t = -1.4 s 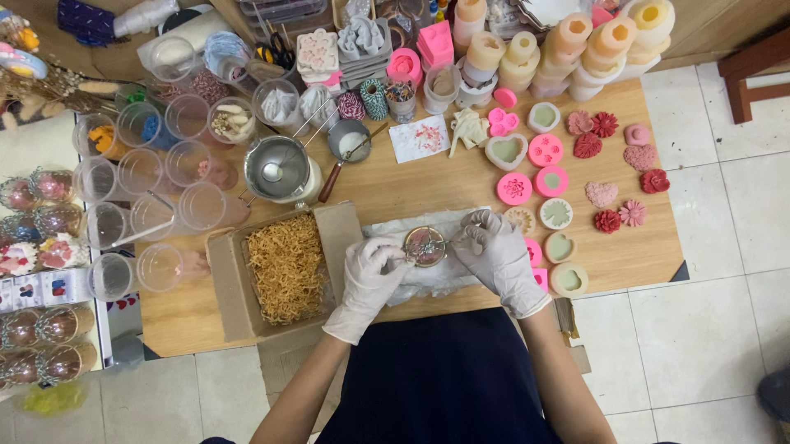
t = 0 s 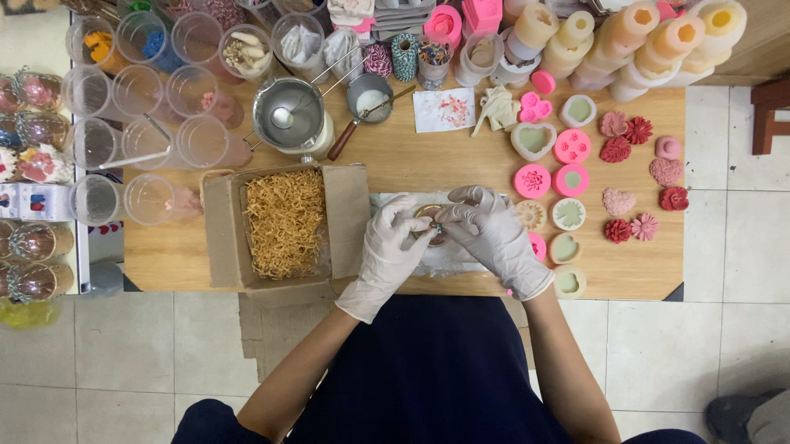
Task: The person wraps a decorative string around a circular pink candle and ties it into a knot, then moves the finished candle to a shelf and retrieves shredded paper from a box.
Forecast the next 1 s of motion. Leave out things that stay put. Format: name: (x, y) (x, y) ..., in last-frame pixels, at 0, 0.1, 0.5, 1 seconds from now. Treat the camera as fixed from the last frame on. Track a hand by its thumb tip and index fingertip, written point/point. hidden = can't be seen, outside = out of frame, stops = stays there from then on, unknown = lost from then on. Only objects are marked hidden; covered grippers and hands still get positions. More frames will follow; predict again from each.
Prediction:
round pink candle jar: (431, 224) (431, 224) (434, 225) (335, 185)
decorative twisted string: (436, 226) (437, 226) (435, 227) (333, 185)
left hand: (433, 231)/(423, 224) (435, 234)/(423, 219) (440, 251)/(426, 196) (352, 217)/(303, 152)
right hand: (446, 229)/(444, 216) (452, 228)/(451, 213) (457, 260)/(460, 194) (435, 247)/(441, 184)

